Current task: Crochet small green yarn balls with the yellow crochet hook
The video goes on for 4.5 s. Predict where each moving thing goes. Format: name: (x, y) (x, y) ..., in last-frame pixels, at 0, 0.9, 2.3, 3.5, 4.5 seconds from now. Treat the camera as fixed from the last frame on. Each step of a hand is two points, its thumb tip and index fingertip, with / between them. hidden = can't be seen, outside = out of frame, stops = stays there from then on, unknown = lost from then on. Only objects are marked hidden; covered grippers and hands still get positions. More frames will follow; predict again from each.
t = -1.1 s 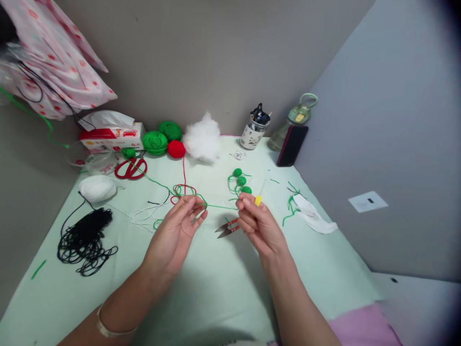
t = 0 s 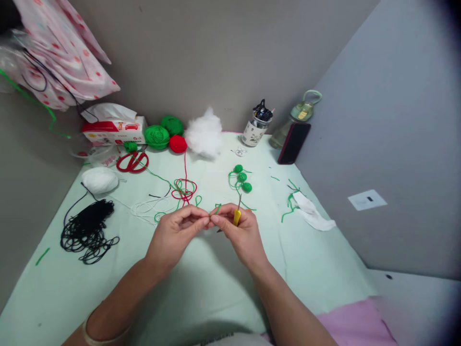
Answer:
yellow crochet hook: (236, 219) (234, 221) (242, 264) (250, 223) (267, 223)
green yarn crochet piece: (211, 217) (210, 220) (211, 227) (218, 235) (231, 228)
left hand: (211, 217)/(208, 221) (214, 220)/(209, 224) (209, 221)/(204, 227) (219, 232)/(219, 238) (189, 193)/(195, 205)
right hand: (209, 216)/(214, 219) (207, 216)/(213, 220) (220, 241)/(209, 233) (235, 224)/(225, 227) (248, 216)/(239, 219)

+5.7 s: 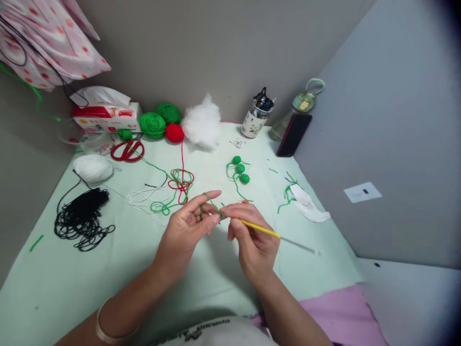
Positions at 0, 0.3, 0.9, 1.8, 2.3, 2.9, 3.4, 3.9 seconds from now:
yellow crochet hook: (262, 230) (263, 233) (271, 210) (260, 244) (268, 211) (255, 237) (261, 220) (258, 214)
right hand: (231, 220)/(221, 214) (236, 220)/(227, 213) (247, 209)/(238, 210) (233, 225)/(222, 217) (247, 209)/(236, 212) (226, 224)/(214, 215) (236, 214)/(227, 212) (239, 213)/(231, 211)

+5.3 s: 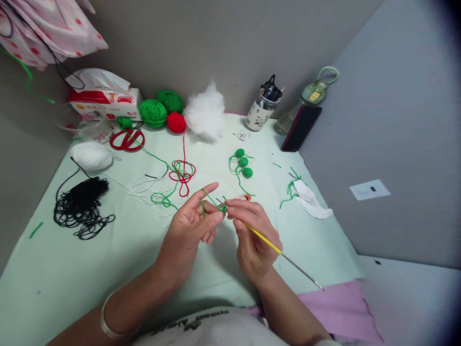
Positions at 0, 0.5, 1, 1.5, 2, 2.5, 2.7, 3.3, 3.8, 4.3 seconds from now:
yellow crochet hook: (265, 240) (276, 214) (281, 213) (283, 210) (276, 205) (273, 211) (268, 220) (274, 219) (267, 212) (265, 213)
left hand: (227, 210)/(220, 184) (222, 206)/(221, 190) (226, 208)/(226, 191) (222, 209)/(227, 196) (227, 211)/(230, 197) (229, 213)/(230, 195) (230, 213)/(232, 198) (223, 210)/(229, 195) (229, 218)/(234, 200) (230, 214)/(228, 193)
right hand: (236, 220)/(226, 213) (248, 211)/(236, 211) (256, 210)/(240, 210) (261, 207)/(248, 207) (255, 207)/(241, 209) (250, 210)/(235, 211) (240, 212)/(229, 210) (248, 209)/(238, 208) (245, 209)/(235, 209) (241, 212)/(232, 212)

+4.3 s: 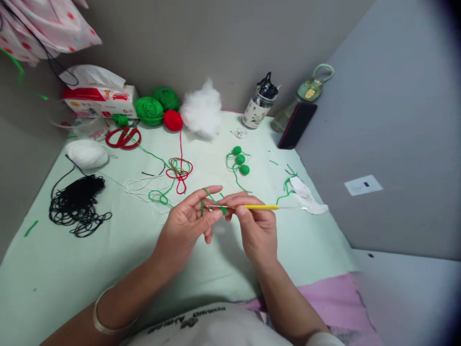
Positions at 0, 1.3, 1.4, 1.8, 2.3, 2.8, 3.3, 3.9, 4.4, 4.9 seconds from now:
yellow crochet hook: (259, 208) (260, 219) (240, 246) (271, 206) (262, 239) (249, 241) (258, 214) (251, 249) (253, 236) (263, 217)
left hand: (226, 209)/(224, 189) (224, 208)/(224, 193) (225, 207)/(226, 193) (223, 208)/(225, 194) (222, 207)/(221, 192) (225, 207)/(224, 188) (229, 212)/(230, 193) stops
right hand: (237, 207)/(228, 207) (231, 214)/(221, 206) (224, 219)/(214, 208) (248, 203)/(238, 204) (232, 224)/(221, 212) (224, 217)/(213, 211) (236, 208)/(227, 206) (229, 222)/(216, 214) (228, 218)/(218, 209) (238, 213)/(228, 211)

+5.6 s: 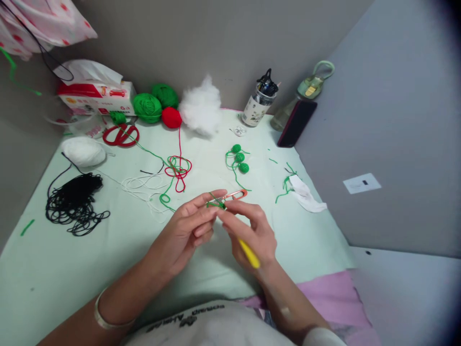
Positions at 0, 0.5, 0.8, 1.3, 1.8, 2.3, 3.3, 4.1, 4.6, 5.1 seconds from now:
yellow crochet hook: (249, 252) (265, 208) (264, 205) (255, 196) (243, 211) (237, 191) (252, 205) (262, 221) (250, 239) (255, 191)
green yarn crochet piece: (221, 206) (225, 210) (224, 206) (219, 208) (210, 205) (210, 198) (204, 202) (214, 217) (213, 213) (206, 203)
left hand: (222, 205)/(227, 193) (226, 211)/(227, 198) (223, 204)/(222, 193) (222, 201)/(216, 186) (219, 201)/(215, 189) (213, 196)/(212, 187) (205, 196)/(206, 186) (218, 214)/(218, 192) (215, 207)/(220, 193) (211, 200)/(214, 183)
right hand: (227, 224)/(215, 215) (241, 204)/(230, 202) (241, 203)/(230, 202) (237, 197)/(224, 199) (216, 206)/(207, 202) (220, 192)/(215, 189) (228, 204)/(214, 202) (234, 215)/(220, 215) (223, 217)/(209, 210) (234, 190)/(224, 193)

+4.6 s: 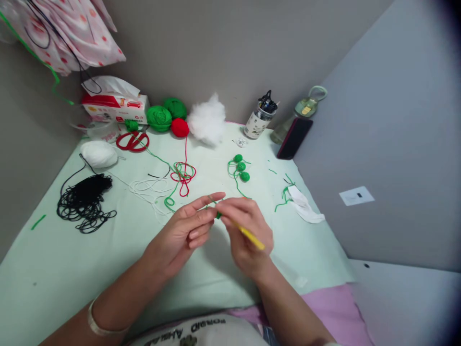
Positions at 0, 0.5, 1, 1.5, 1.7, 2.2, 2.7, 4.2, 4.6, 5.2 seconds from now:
yellow crochet hook: (251, 237) (256, 194) (252, 191) (261, 202) (230, 246) (253, 211) (251, 222) (261, 207) (251, 206) (250, 200)
green yarn crochet piece: (218, 213) (211, 204) (211, 203) (212, 205) (209, 205) (214, 208) (213, 206) (208, 201) (219, 209) (224, 206)
left hand: (220, 208)/(224, 196) (216, 201)/(218, 187) (213, 200)/(217, 188) (211, 200)/(216, 189) (214, 202)/(214, 183) (218, 206)/(221, 189) (216, 202)/(220, 192) (210, 203)/(212, 187) (221, 206)/(221, 193) (222, 201)/(225, 186)
right hand: (227, 218)/(215, 208) (237, 193)/(228, 195) (236, 192)/(227, 196) (238, 201)/(225, 199) (216, 220)/(200, 212) (228, 205)/(218, 202) (222, 209)/(213, 202) (239, 202)/(231, 200) (232, 203)/(224, 203) (226, 201)/(229, 198)

